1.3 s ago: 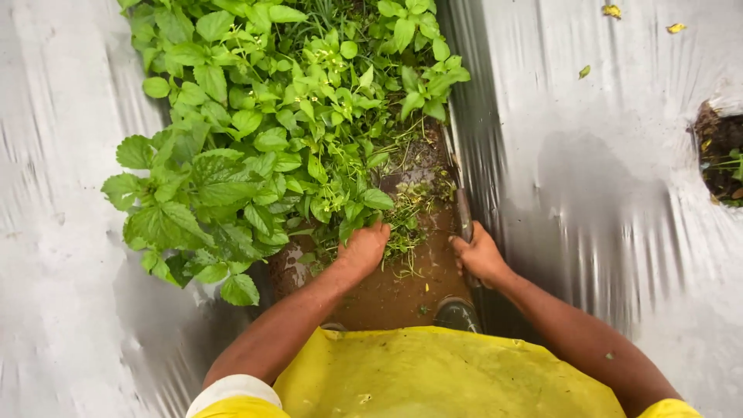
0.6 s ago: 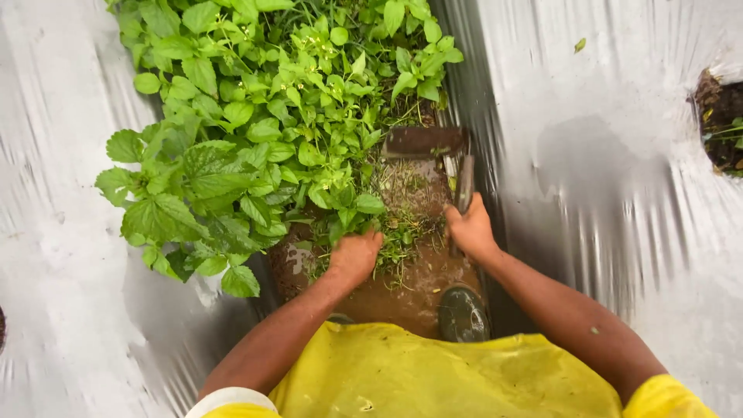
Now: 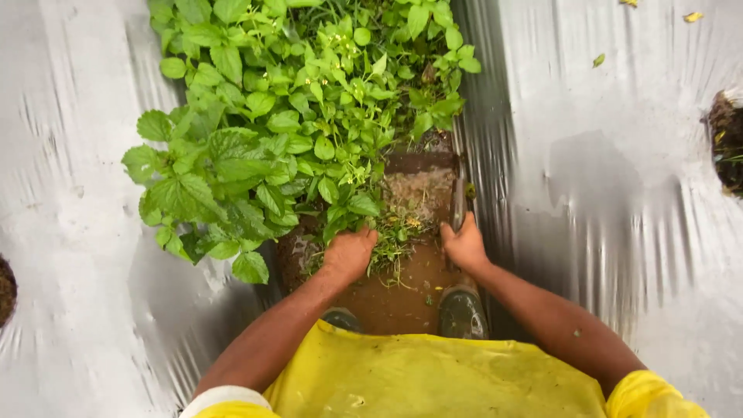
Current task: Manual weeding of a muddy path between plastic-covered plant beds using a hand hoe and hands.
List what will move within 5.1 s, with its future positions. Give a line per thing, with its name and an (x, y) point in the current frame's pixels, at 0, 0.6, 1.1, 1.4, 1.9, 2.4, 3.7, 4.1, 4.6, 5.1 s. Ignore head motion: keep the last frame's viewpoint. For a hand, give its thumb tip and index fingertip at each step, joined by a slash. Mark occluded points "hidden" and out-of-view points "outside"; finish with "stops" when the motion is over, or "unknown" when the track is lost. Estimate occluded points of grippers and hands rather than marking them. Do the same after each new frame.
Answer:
short-handled hand hoe: (459, 189) (454, 181) (448, 223) (452, 224) (434, 239) (468, 250) (488, 245) (499, 226) (465, 232) (445, 216)
bunch of uprooted green weeds: (371, 229) (369, 228) (366, 231) (367, 235) (356, 249) (359, 258) (380, 263) (433, 264) (352, 263) (342, 254)
left hand: (364, 246)/(367, 247) (359, 249)/(363, 247) (357, 251)/(360, 248) (358, 253)/(361, 252) (349, 273)/(354, 271) (355, 275)/(358, 269) (366, 285)/(378, 278) (405, 281)/(445, 283) (337, 274)/(343, 259) (331, 276)/(332, 254)
right hand: (444, 223)/(450, 222) (438, 217)/(445, 217) (440, 251)/(446, 250) (436, 264)/(445, 256) (429, 280)/(438, 273) (463, 287)/(469, 280) (475, 293)/(487, 288) (484, 268)/(496, 263) (451, 273)/(457, 269) (437, 255)/(441, 249)

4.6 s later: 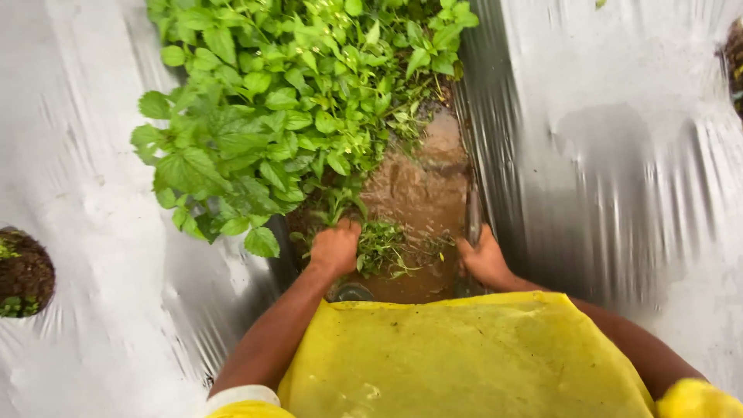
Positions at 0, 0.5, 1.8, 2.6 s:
short-handled hand hoe: (472, 195) (450, 179) (415, 177) (453, 138)
bunch of uprooted green weeds: (362, 235) (351, 225) stops
left hand: (348, 245)/(353, 231) (342, 247)/(343, 226) (339, 251)/(339, 228) (337, 258)/(339, 234)
right hand: (459, 237)/(467, 233) (443, 218)/(448, 213) (418, 217)/(424, 213) (430, 181)/(438, 164)

